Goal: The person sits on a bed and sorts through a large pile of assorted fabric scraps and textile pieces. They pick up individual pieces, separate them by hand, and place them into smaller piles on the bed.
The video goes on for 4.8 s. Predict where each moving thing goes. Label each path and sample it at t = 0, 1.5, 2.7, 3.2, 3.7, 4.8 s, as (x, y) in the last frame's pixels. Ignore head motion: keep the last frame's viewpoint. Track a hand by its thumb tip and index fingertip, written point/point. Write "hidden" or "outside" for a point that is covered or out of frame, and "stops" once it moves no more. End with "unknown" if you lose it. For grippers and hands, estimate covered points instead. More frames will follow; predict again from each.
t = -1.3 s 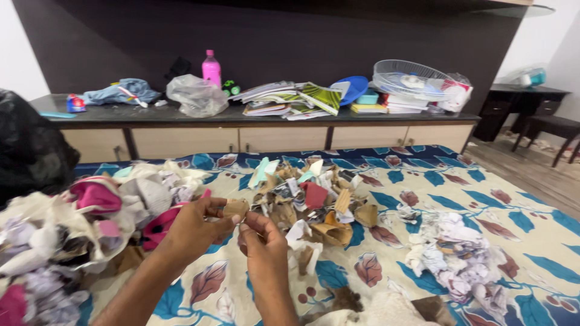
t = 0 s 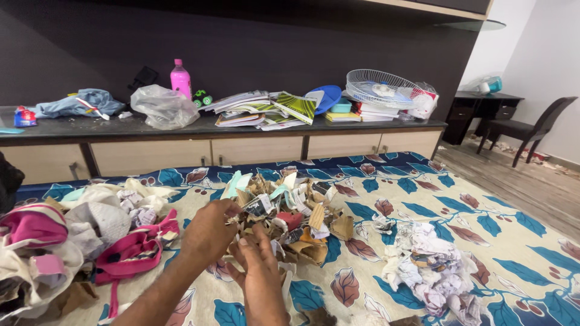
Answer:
bunch of white and brown cardboard scraps: hidden outside (91, 292) (74, 311) outside outside
left hand: (236, 225)/(236, 210) outside/(82, 315) (84, 302)/(84, 296) (72, 313)/(66, 311) outside outside
right hand: (246, 242)/(253, 226) outside/(100, 323) outside outside outside/(65, 316) outside

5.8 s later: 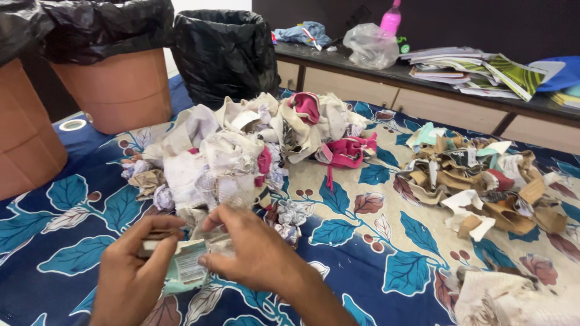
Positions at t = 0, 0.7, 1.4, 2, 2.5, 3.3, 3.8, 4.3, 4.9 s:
bunch of white and brown cardboard scraps: (158, 242) (149, 273) (188, 258) (284, 175) hidden hidden (439, 172) (422, 179) (422, 179)
mint green printed carton piece: (187, 267) (192, 263) (239, 244) (331, 162) (406, 147) (475, 159) (473, 159) stops
left hand: (176, 238)/(182, 224) (177, 268)/(160, 245) (217, 251)/(214, 241) (317, 171)/(306, 178) (394, 151)/(387, 155) (460, 154)/(448, 153) (463, 138)/(454, 143) (458, 138)/(448, 141) (421, 148)/(422, 147)
right hand: (205, 262)/(211, 229) (208, 258)/(201, 234) (255, 213)/(254, 198) (361, 156)/(358, 150) (420, 162)/(433, 147) (459, 174)/(469, 154) (456, 179)/(471, 164) (460, 180)/(473, 160) (454, 181)/(457, 161)

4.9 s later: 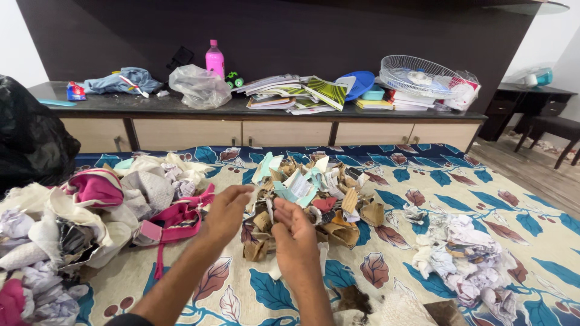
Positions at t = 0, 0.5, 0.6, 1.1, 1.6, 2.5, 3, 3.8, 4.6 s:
pink fabric scrap with strap: (177, 220) (187, 212) (183, 215) (193, 246) (193, 259) (184, 250) (222, 243) outside outside
left hand: (247, 194)/(252, 189) (188, 241)/(185, 214) (186, 241)/(182, 223) (178, 261)/(179, 253) (168, 275)/(178, 257) (152, 273)/(167, 249) (194, 306)/(195, 220) outside outside
right hand: (277, 225)/(276, 201) (219, 248)/(214, 231) (214, 250)/(209, 236) (183, 272)/(199, 228) (189, 268)/(190, 259) (187, 248)/(177, 226) (165, 290)/(180, 238) outside outside

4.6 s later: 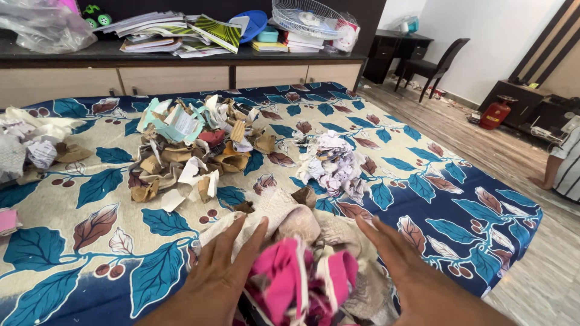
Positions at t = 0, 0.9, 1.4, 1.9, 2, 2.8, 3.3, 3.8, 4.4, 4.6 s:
left hand: (241, 308)/(261, 223) (245, 322)/(256, 226) (229, 304)/(231, 242) (40, 255)/(48, 229) outside outside outside outside outside outside
right hand: outside/(361, 215) (337, 314)/(337, 231) (340, 324)/(343, 216) (48, 317)/(46, 210) (5, 312)/(5, 213) outside outside outside outside outside

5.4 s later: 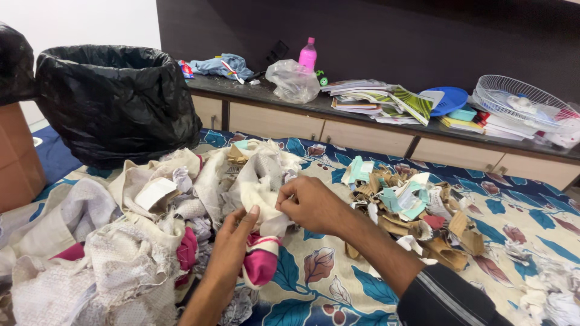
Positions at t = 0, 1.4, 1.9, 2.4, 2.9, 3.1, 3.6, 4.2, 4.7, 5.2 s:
pink fabric scrap with white stripes: (260, 259) (253, 262) (251, 250) (345, 243) outside outside outside outside outside outside
cream cloth piece: (264, 205) (292, 234) (285, 302) stops
left hand: (254, 211)/(256, 210) (269, 227)/(270, 212) (246, 192)/(262, 200) (329, 248)/(343, 211) outside/(466, 298) outside outside outside (406, 301)/(396, 271) (287, 269)/(273, 238)
right hand: (282, 205)/(284, 208) (298, 241)/(292, 222) (285, 298)/(294, 230) (342, 269)/(343, 231) outside outside outside outside outside (318, 291)/(317, 263)

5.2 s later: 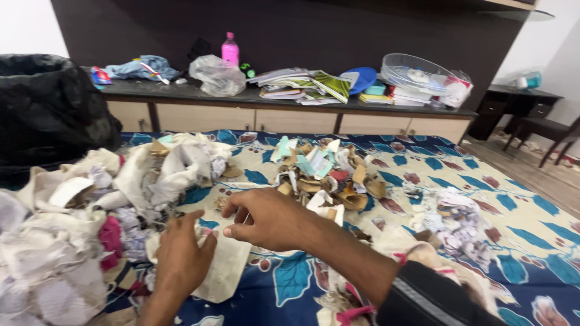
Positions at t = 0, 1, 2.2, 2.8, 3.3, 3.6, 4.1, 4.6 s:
cream cloth piece: (217, 264) (201, 224) (216, 224) (233, 224) (294, 229) (347, 244) (421, 255) (426, 277)
left hand: (215, 234)/(200, 211) (191, 211)/(199, 206) (208, 227)/(208, 216) (209, 220)/(221, 218) (281, 240)/(279, 227) (332, 255)/(326, 236) (406, 267)/(405, 244) (409, 318)/(408, 288)
right hand: (226, 234)/(229, 216) (197, 246)/(201, 204) (211, 244)/(216, 193) (232, 231)/(237, 211) (300, 239)/(294, 213) (354, 254)/(344, 228) (442, 267)/(433, 244) (425, 296)/(420, 281)

